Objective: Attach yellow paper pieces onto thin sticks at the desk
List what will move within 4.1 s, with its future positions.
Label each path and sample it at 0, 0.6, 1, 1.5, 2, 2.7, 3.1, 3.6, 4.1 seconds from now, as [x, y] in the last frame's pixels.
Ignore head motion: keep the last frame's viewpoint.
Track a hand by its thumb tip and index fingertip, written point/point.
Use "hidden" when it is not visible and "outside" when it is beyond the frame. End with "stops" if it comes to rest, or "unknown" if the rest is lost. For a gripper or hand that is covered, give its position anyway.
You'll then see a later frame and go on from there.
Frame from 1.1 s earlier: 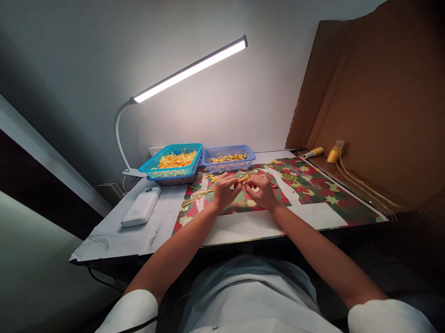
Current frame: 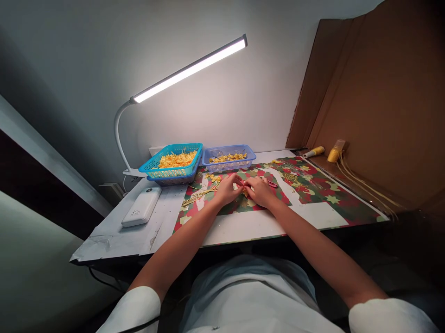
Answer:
small red and black thread snips: [271, 184] [271, 184] [269, 182] [268, 180] [265, 183] [261, 186] [259, 185] [267, 174] [262, 174]
left hand: [242, 187]/[242, 183] [245, 189]/[243, 182] [244, 190]/[243, 184] [242, 192]/[245, 193] [245, 194]/[248, 193] [246, 195]/[248, 189] [246, 195]/[248, 189] [240, 183]/[240, 176] [241, 183]/[245, 181]
right hand: [247, 186]/[244, 189] [247, 186]/[245, 188] [249, 184]/[247, 189] [264, 181]/[270, 180] [258, 183]/[262, 187] [254, 187]/[262, 192] [252, 187]/[260, 192] [255, 180]/[266, 183] [245, 184]/[257, 184]

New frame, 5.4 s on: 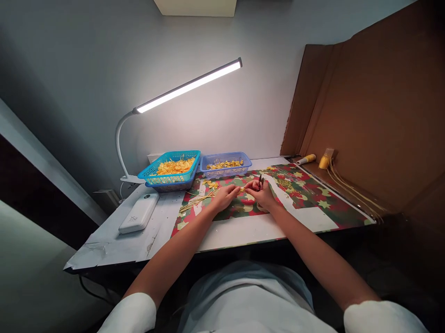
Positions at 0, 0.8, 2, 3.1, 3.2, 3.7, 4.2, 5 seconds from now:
small red and black thread snips: [261, 182] [254, 189] [255, 184] [249, 188] [248, 189] [248, 188] [248, 188] [254, 183]
left hand: [239, 186]/[237, 195] [241, 188]/[238, 196] [243, 192]/[241, 190] [242, 188]/[235, 187] [242, 188]/[235, 187] [242, 188]/[236, 187] [242, 188]/[236, 188] [241, 188]/[239, 186]
right hand: [245, 188]/[259, 190] [243, 189]/[246, 191] [245, 188]/[249, 189] [246, 190]/[249, 189] [246, 190]/[249, 189] [246, 189]/[249, 189] [246, 189]/[249, 192] [254, 185]/[256, 193]

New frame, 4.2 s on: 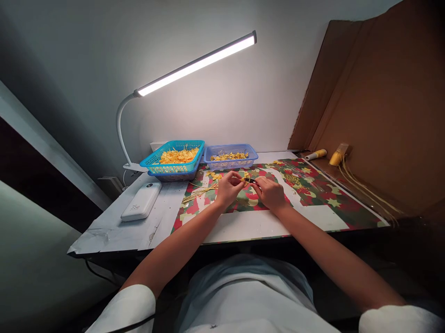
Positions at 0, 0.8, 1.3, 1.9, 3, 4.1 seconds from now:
small red and black thread snips: [253, 182] [261, 177] [257, 183] [257, 184] [263, 175] [264, 176]
small yellow paper flower piece: [245, 176] [248, 178] [249, 181] stops
right hand: [251, 183]/[255, 186] [261, 179]/[262, 187] [255, 184]/[258, 190] [254, 183]/[257, 190] [254, 180]/[259, 184] [258, 179]/[259, 180]

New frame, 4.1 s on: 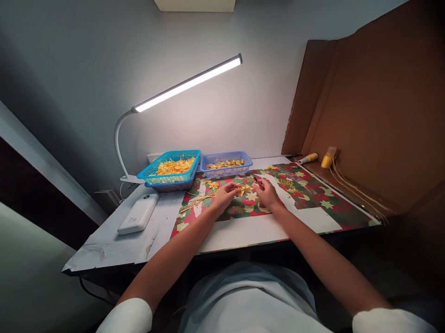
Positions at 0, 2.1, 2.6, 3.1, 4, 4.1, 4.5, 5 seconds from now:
small red and black thread snips: [259, 182] [263, 194] stops
long thin yellow string: [354, 191] [354, 191] [344, 179] [328, 172] [346, 181] [347, 182] [353, 175] [342, 167]
right hand: [253, 185]/[255, 186] [296, 172]/[294, 173] [337, 166]/[333, 166] [320, 168]/[316, 169] [331, 160]/[329, 163] [332, 159]/[331, 161] [321, 134]/[319, 136] [300, 139]/[301, 141]

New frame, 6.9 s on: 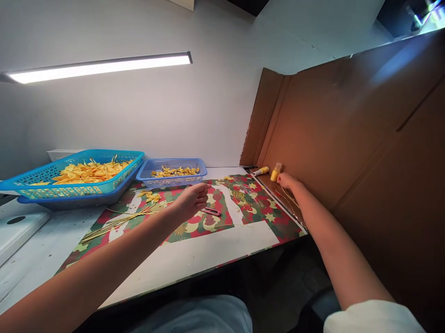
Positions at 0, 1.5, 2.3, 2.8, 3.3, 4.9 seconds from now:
long thin yellow string: [287, 197] [264, 194] [280, 199] [273, 229] [262, 242] [243, 241]
left hand: [211, 187]/[200, 191] [259, 208]/[252, 200] [258, 217]/[233, 211] [238, 210]/[216, 195] [240, 210]/[219, 198] [240, 242]/[227, 218]
right hand: [275, 183]/[276, 184] [259, 186]/[260, 193] [258, 201]/[253, 203] [283, 249]/[287, 261] [285, 279]/[288, 285] [245, 242]/[246, 243]

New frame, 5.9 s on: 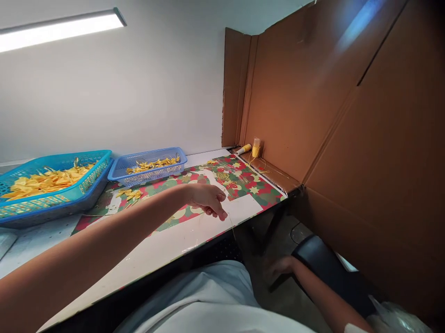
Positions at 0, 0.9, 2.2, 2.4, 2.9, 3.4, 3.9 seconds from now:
long thin yellow string: [233, 225] [232, 210] [261, 174] [261, 174] [260, 173] [246, 171] [237, 158]
left hand: [226, 221]/[216, 198] [228, 217]/[218, 195] [203, 193]/[191, 201] [204, 194]/[191, 201] [202, 195]/[190, 202] [194, 192]/[182, 202] [170, 188]/[157, 201]
right hand: [263, 273]/[267, 273] [230, 210]/[228, 211] [273, 165]/[272, 164] [274, 165]/[272, 164] [272, 165]/[272, 165] [254, 174]/[255, 174] unknown

